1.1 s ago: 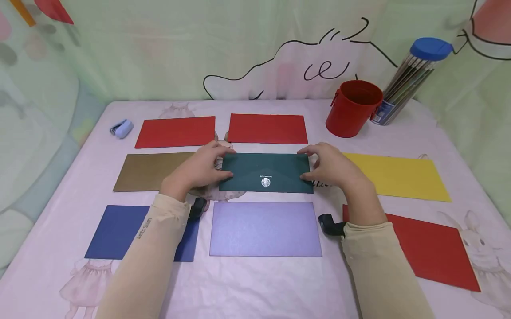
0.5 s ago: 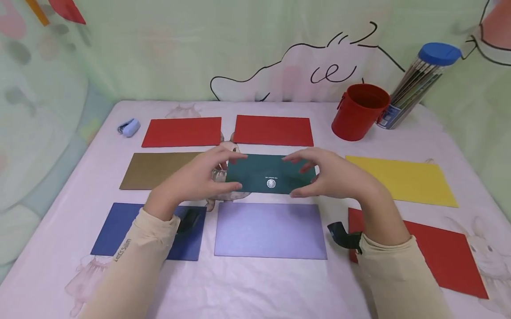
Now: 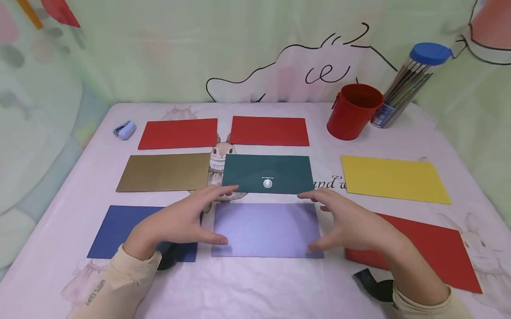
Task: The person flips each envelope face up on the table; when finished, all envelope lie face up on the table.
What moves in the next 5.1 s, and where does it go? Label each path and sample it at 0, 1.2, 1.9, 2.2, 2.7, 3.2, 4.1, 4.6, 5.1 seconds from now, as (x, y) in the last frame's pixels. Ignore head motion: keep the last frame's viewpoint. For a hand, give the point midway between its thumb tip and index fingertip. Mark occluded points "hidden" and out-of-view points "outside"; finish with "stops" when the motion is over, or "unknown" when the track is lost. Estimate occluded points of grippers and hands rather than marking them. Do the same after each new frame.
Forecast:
lavender envelope: (267, 229) (267, 231) (268, 227) (271, 210) (267, 211) (268, 215) (267, 221) stops
left hand: (245, 214) (246, 225) (244, 224) (234, 204) (233, 203) (237, 205) (239, 210) (239, 205) (247, 164)
right hand: (312, 222) (307, 236) (311, 235) (322, 211) (322, 202) (321, 206) (312, 213) (313, 210) (308, 167)

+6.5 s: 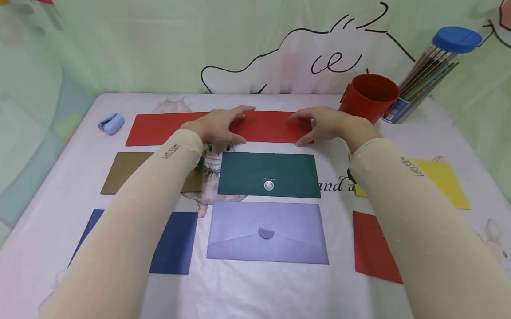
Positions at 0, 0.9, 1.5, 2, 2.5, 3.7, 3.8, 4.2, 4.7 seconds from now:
red envelope: (270, 126) (271, 118) (271, 115) (271, 114) (273, 117) (270, 128) stops
left hand: (262, 127) (259, 115) (255, 110) (253, 111) (256, 118) (257, 123) (257, 123) (246, 121) (179, 178)
right hand: (306, 135) (309, 120) (311, 114) (315, 110) (315, 110) (310, 124) (310, 125) (291, 125) (232, 174)

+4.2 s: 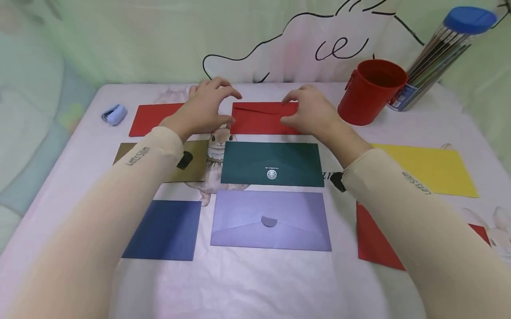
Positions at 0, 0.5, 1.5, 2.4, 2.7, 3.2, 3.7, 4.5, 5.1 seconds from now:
dark blue envelope: (143, 229) (143, 229) (139, 229) (135, 227) (124, 216) (125, 206) (137, 215) (144, 218) (142, 220)
left hand: (249, 112) (183, 171) (131, 234) (121, 234) (105, 212) (93, 201) (112, 215) (127, 209) (138, 166)
right hand: (295, 116) (235, 166) (192, 235) (178, 236) (171, 209) (183, 190) (195, 205) (200, 206) (193, 165)

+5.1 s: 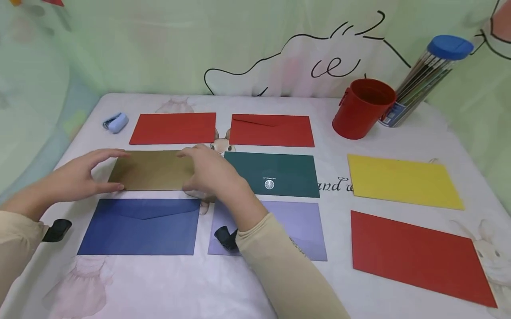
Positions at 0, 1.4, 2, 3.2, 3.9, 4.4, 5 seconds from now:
gold envelope: (155, 170) (156, 171) (154, 170) (150, 155) (161, 162) (162, 167) (164, 169)
left hand: (139, 174) (139, 176) (135, 171) (112, 136) (142, 158) (147, 163) (155, 132)
right hand: (193, 173) (197, 181) (195, 176) (198, 143) (212, 156) (214, 162) (207, 150)

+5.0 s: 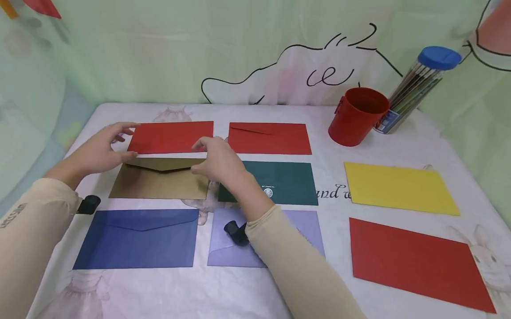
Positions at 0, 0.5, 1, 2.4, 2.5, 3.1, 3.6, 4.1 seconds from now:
left hand: (153, 141) (165, 136) (167, 136) (157, 124) (159, 126) (167, 126) (239, 114) (353, 208)
right hand: (206, 158) (210, 140) (208, 142) (212, 124) (213, 125) (218, 125) (262, 142) (367, 211)

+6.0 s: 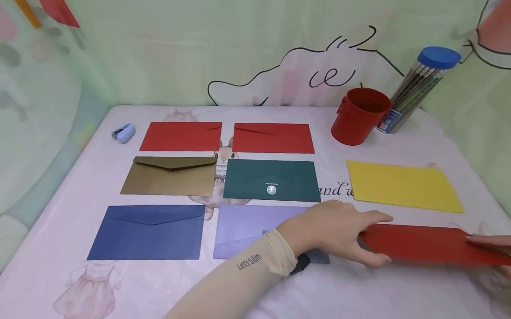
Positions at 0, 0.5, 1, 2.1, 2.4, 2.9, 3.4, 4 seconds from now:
red envelope: (431, 244) (436, 232) (420, 240) (409, 248) stops
left hand: (399, 241) (402, 227) (385, 234) (388, 222) (388, 190) (370, 189) (376, 186) (381, 180)

